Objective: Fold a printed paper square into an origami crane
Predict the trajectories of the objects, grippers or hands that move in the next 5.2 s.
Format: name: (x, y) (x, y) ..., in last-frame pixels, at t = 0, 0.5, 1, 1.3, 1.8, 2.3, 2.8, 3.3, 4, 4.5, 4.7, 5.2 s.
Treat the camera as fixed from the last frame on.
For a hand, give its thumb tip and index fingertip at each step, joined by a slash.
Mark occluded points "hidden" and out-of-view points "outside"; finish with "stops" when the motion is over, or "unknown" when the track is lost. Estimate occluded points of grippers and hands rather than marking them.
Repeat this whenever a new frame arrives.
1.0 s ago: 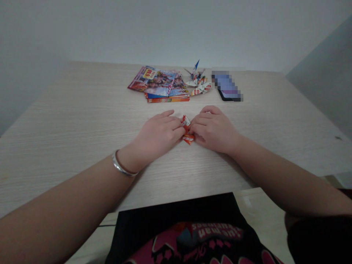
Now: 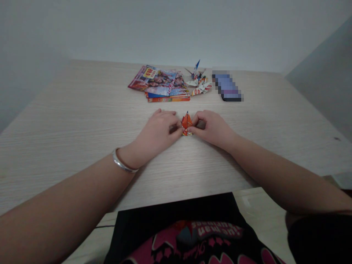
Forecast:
red, orange and white folded paper: (186, 125) (185, 125) (186, 126) (185, 126) (184, 126) (185, 127) (185, 127) (183, 126) (185, 121) (183, 126) (181, 130) (187, 120)
right hand: (188, 129)/(192, 129) (187, 130)/(191, 125) (187, 128)/(188, 125) (186, 129)/(186, 127) (185, 131)/(188, 129) (185, 133)/(188, 129) (185, 135)/(189, 129) (186, 132)/(186, 125) (186, 128)/(187, 125) (183, 133)/(188, 129) (182, 131)/(187, 132) (188, 122)/(193, 121)

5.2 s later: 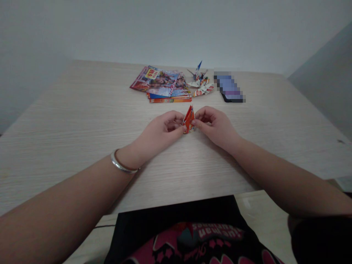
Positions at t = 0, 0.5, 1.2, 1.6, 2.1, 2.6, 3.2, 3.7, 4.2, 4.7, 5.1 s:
red, orange and white folded paper: (189, 121) (189, 119) (185, 121) (183, 121) (185, 122) (185, 121) (184, 128) (184, 121) (184, 122) (187, 126) (187, 128)
left hand: (190, 130)/(190, 126) (189, 129)/(187, 126) (186, 129)/(186, 117) (184, 126)/(185, 120) (184, 127)/(181, 124) (186, 128)/(184, 122) (185, 123)/(186, 128) (182, 119)/(182, 118) (182, 123)/(183, 121) (186, 124)/(186, 126) (186, 124)/(187, 126)
right hand: (190, 123)/(195, 122) (186, 127)/(190, 125) (186, 129)/(189, 126) (189, 127)/(189, 129) (189, 127)/(192, 128) (187, 130)/(190, 126) (185, 131)/(191, 133) (191, 128)/(188, 119) (191, 125)/(188, 127) (191, 127)/(193, 132) (192, 126)/(195, 129)

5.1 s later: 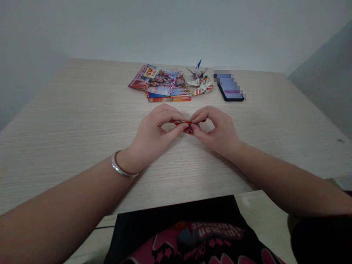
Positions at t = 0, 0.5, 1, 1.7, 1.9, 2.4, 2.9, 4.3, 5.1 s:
red, orange and white folded paper: (188, 128) (187, 129) (187, 130) (189, 120) (189, 120) (186, 124) (186, 127) (185, 124) (182, 121)
left hand: (186, 124)/(187, 126) (183, 121)/(181, 128) (183, 121)/(181, 126) (186, 127)/(180, 112) (186, 126)/(185, 120) (182, 125)/(185, 123) (184, 126)/(181, 129) (180, 119)/(181, 119) (185, 126)/(186, 121)
right hand: (192, 125)/(195, 129) (191, 126)/(195, 129) (192, 125)/(193, 126) (190, 124)/(196, 112) (189, 125)/(195, 109) (188, 125)/(192, 116) (189, 125)/(190, 123) (185, 130)/(191, 122) (184, 131)/(190, 127)

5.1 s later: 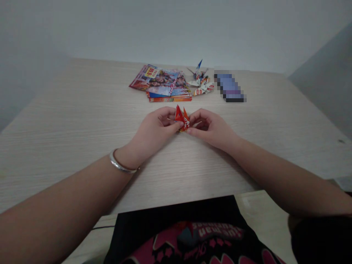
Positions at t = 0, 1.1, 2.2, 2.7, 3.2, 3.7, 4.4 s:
red, orange and white folded paper: (182, 120) (182, 126) (183, 121) (187, 122) (188, 122) (187, 126) (186, 130)
left hand: (185, 126)/(187, 121) (179, 118)/(175, 131) (185, 121)/(184, 130) (183, 116)/(180, 130) (193, 130)/(182, 120) (189, 128)/(185, 128) (189, 132)/(185, 134)
right hand: (184, 130)/(190, 126) (185, 134)/(189, 129) (185, 134)/(185, 127) (187, 133)/(192, 124) (190, 125)/(193, 128) (191, 128)/(191, 120) (192, 127)/(188, 120)

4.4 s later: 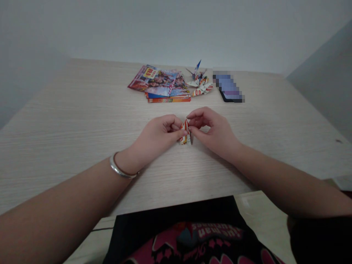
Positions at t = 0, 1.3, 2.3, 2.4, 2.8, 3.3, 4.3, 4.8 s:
left hand: (188, 133)/(184, 135) (191, 131)/(188, 131) (188, 130)/(185, 135) (187, 129)/(185, 135) (185, 128)/(183, 135) stops
right hand: (191, 129)/(187, 121) (191, 130)/(192, 132) (190, 127)/(191, 131) (189, 127)/(191, 131) (190, 127)/(190, 132) (186, 129)/(189, 129) (182, 132)/(186, 130) (180, 134)/(187, 135)

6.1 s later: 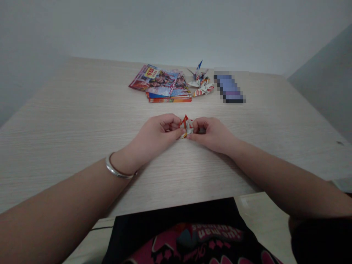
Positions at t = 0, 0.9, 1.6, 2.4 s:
left hand: (185, 132)/(184, 134) (188, 124)/(185, 124) (185, 123)/(176, 125) (181, 122)/(173, 123)
right hand: (185, 136)/(194, 137) (192, 127)/(192, 129) (193, 126)/(197, 124) (193, 125)/(196, 124)

